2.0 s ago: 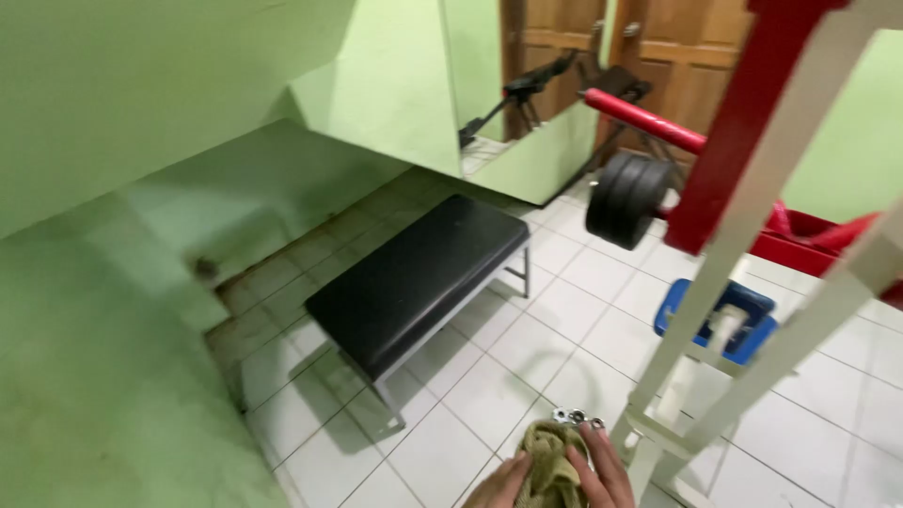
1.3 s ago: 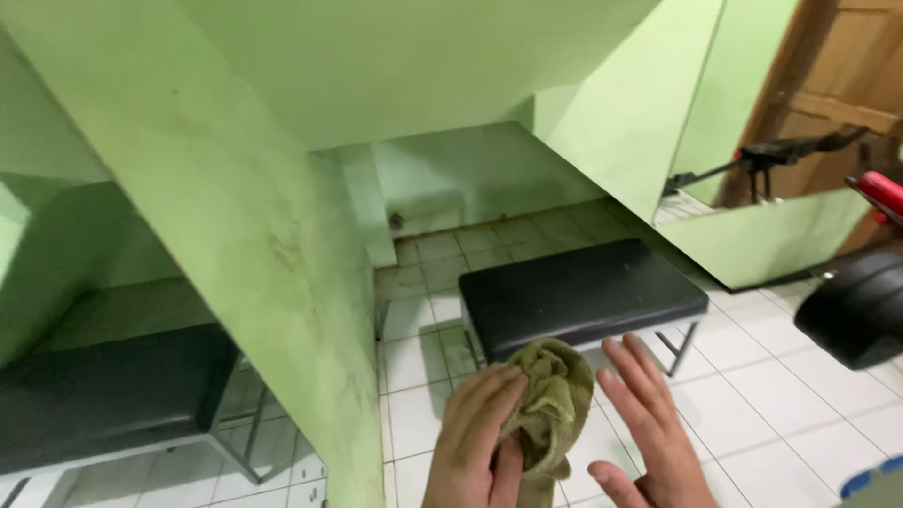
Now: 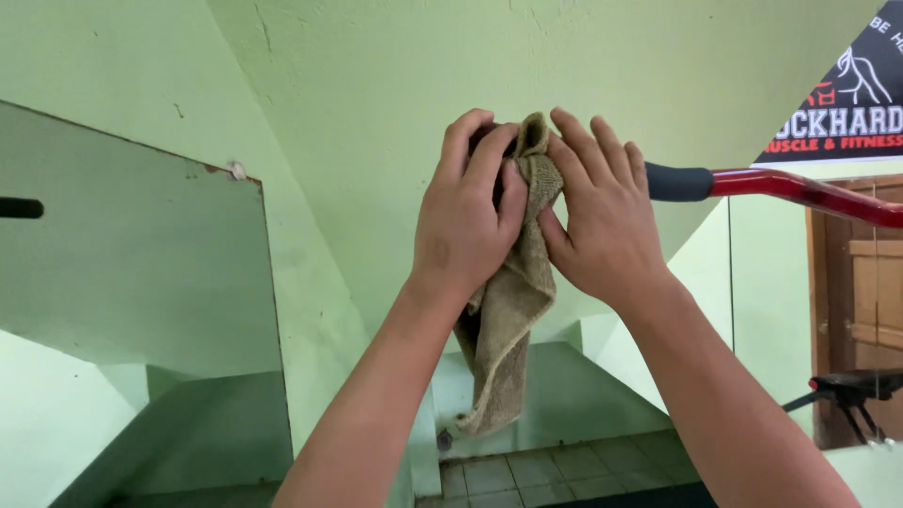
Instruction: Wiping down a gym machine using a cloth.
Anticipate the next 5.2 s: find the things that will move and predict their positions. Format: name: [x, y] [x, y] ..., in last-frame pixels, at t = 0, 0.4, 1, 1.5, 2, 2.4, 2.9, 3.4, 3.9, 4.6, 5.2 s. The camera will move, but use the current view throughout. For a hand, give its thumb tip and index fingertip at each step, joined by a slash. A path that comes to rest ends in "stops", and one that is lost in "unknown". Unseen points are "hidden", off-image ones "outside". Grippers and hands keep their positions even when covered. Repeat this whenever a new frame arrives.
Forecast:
olive green cloth: [511, 289] [517, 291] [534, 315] [524, 394] [517, 492] outside outside outside outside outside outside
red machine lever arm with black handles: [670, 182] [696, 185] [699, 184] [624, 261] [601, 368] [646, 447] outside outside outside outside outside
left hand: [511, 171]/[512, 129] [522, 151]/[517, 109] [523, 170]/[514, 119] [496, 311]/[482, 259] [494, 465]/[480, 414] outside outside outside outside outside outside
right hand: [548, 210]/[550, 133] [553, 201]/[557, 118] [556, 213]/[556, 124] [530, 331]/[514, 249] [508, 467]/[493, 391] outside/[543, 494] outside outside outside outside outside

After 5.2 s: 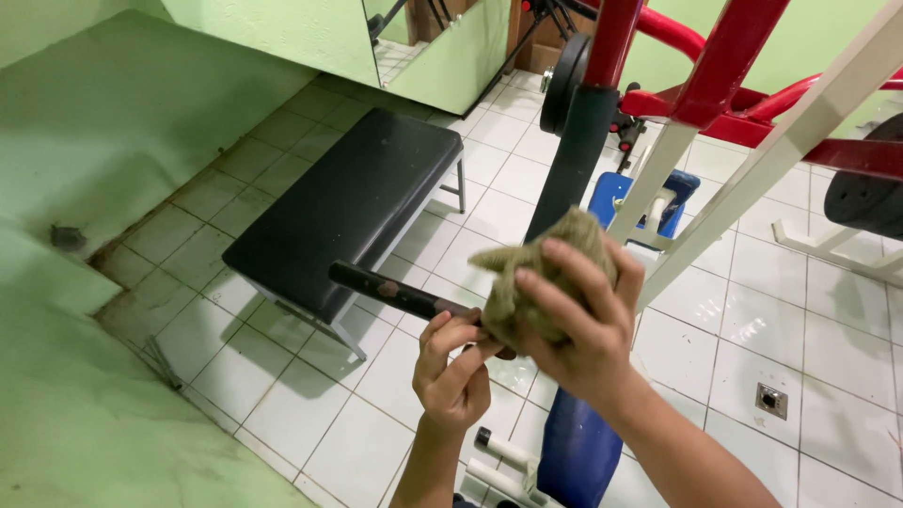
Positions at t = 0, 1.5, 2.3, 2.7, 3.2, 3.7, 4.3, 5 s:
olive green cloth: [543, 282] [549, 195] [549, 232] [581, 156] [545, 241] [564, 226] [432, 304] [450, 288]
red machine lever arm with black handles: [571, 169] [597, 179] [596, 178] [586, 194] [596, 171] [591, 162] [591, 175] [582, 162]
left hand: [482, 346]/[502, 345] [514, 331]/[512, 325] [503, 324]/[512, 330] [508, 329]/[516, 327] [502, 323]/[511, 323] [431, 314]/[442, 303] [418, 332]/[406, 290] [524, 351]/[493, 330]
right hand: [508, 313]/[515, 283] [535, 220]/[571, 172] [511, 268]/[532, 212] [562, 178]/[593, 104] [510, 270]/[529, 217] [518, 256]/[507, 221] [453, 317]/[454, 258] [493, 292]/[481, 258]

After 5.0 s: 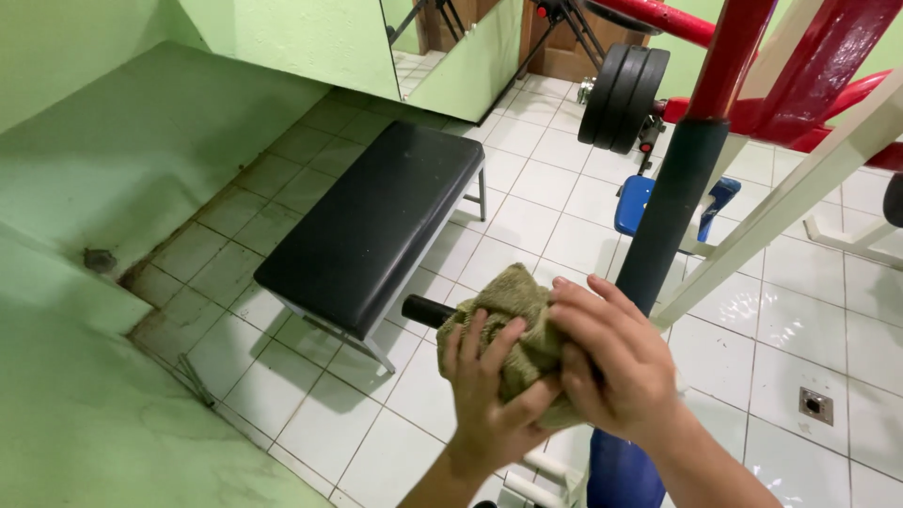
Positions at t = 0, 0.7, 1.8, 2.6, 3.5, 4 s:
olive green cloth: [511, 339] [500, 355] [470, 367] [452, 368] [465, 369] [403, 329]
red machine lever arm with black handles: [669, 212] [657, 237] [660, 244] [666, 250] stops
left hand: [589, 401]/[557, 381] [563, 410]/[556, 395] [532, 383]/[505, 330] [530, 387]/[504, 388] [615, 417]/[560, 348] [451, 349]/[445, 316]
right hand: [567, 351]/[553, 315] [605, 388]/[626, 364] [641, 301]/[606, 267] [665, 318]/[614, 284] [649, 308]/[608, 279] [654, 313]/[609, 273]

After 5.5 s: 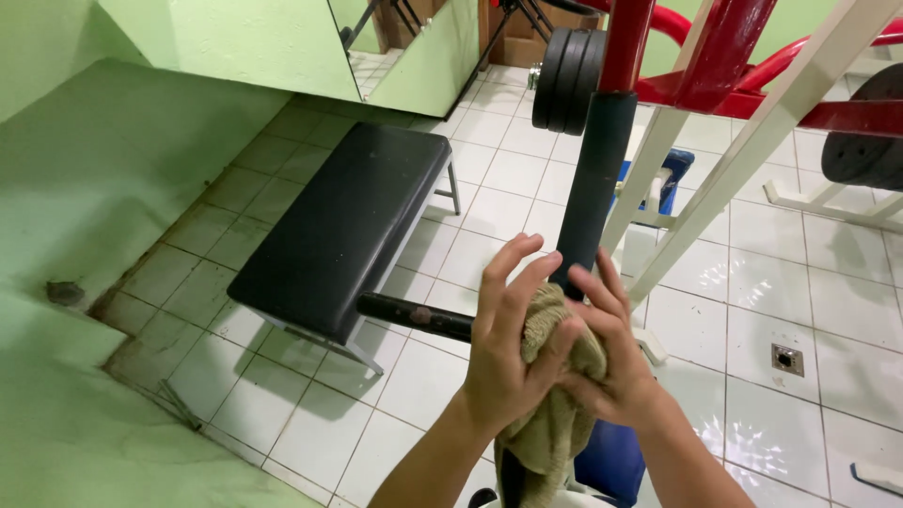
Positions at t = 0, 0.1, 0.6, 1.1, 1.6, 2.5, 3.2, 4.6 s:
olive green cloth: [550, 381] [565, 387] [574, 204] [583, 234] [556, 310] [563, 280] [547, 254] outside
red machine lever arm with black handles: [593, 190] [592, 194] [592, 200] [591, 211] [590, 197] [599, 187] [591, 179] [587, 88]
left hand: [580, 321]/[557, 260] [588, 351]/[575, 258] [571, 305]/[539, 212] [566, 306]/[529, 222] [585, 314]/[554, 240] [574, 307]/[537, 231] [609, 315]/[566, 238] [620, 124]/[604, 6]
right hand: [544, 370]/[561, 307] [572, 342]/[574, 328] [570, 254]/[590, 190] [582, 198]/[578, 163] [550, 323]/[531, 313] [565, 256]/[547, 257] [556, 264]/[547, 242] outside

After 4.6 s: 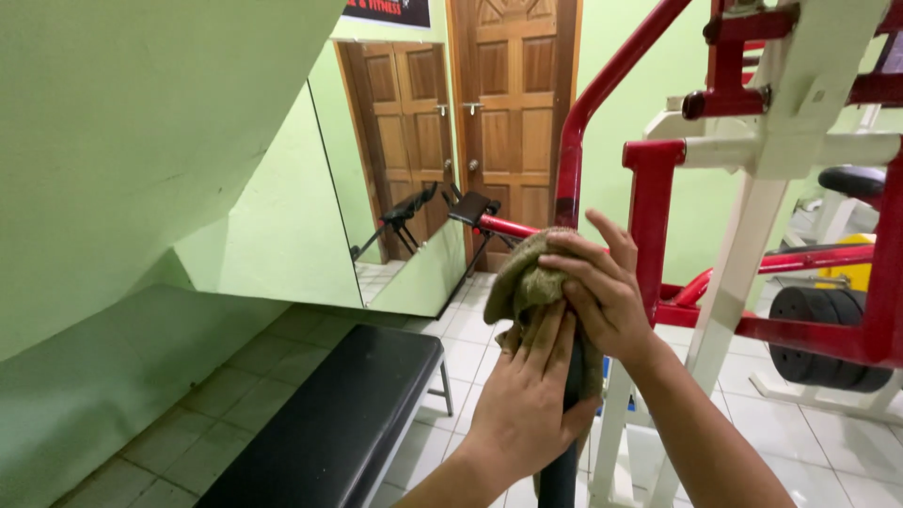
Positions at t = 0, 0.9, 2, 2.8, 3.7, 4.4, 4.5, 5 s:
olive green cloth: [533, 289] [561, 209] [536, 298] [565, 391] outside outside outside [710, 467]
red machine lever arm with black handles: [564, 374] [565, 368] [563, 359] [574, 446] [595, 451] [605, 437] [609, 436] [602, 462]
left hand: [598, 403]/[565, 319] [598, 340]/[578, 263] [582, 397]/[570, 324] outside/[576, 487] outside/[587, 502] outside outside outside
right hand: [563, 282]/[541, 267] [563, 145]/[544, 144] [563, 279]/[541, 263] [562, 376]/[550, 380] outside/[636, 464] outside/[815, 488] outside [732, 464]/[755, 422]

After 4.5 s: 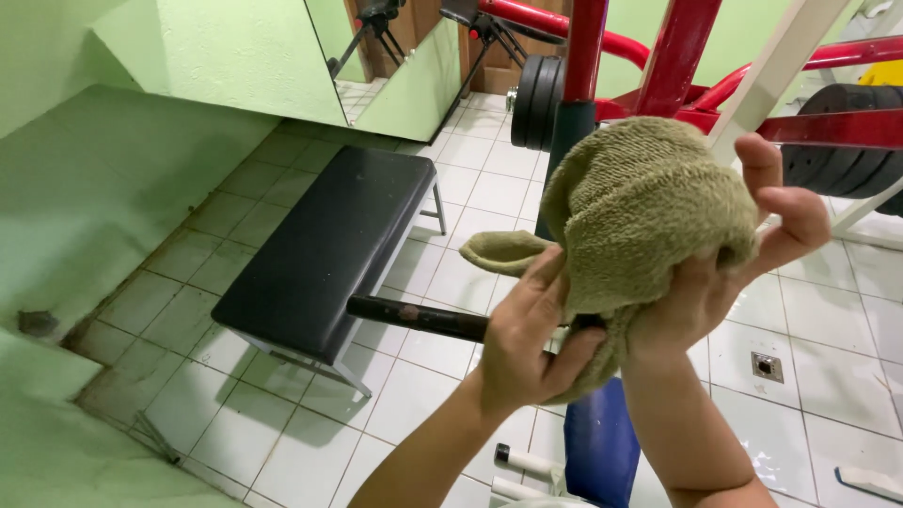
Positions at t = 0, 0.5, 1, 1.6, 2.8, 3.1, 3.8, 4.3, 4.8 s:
olive green cloth: [635, 226] [668, 179] [598, 196] [563, 209] [500, 346] [510, 369] [482, 360] [431, 338] [365, 329]
red machine lever arm with black handles: [564, 158] [555, 193] [537, 210] [554, 190] [522, 200] [539, 190] [575, 202] [585, 205] [588, 193]
left hand: [599, 327]/[585, 258] [569, 334]/[582, 303] [548, 292]/[511, 228] [542, 283]/[503, 224] [493, 412]/[449, 338] [459, 365]/[455, 337] [513, 366]/[497, 328] [479, 356]/[472, 319] [378, 344]/[367, 305]
right hand: [699, 236]/[772, 198] [693, 181]/[738, 110] [550, 242]/[579, 171] [506, 241]/[510, 197] [474, 409]/[490, 277] [525, 362]/[494, 309] [538, 365]/[491, 321] [530, 333]/[498, 291] [512, 341]/[485, 321]

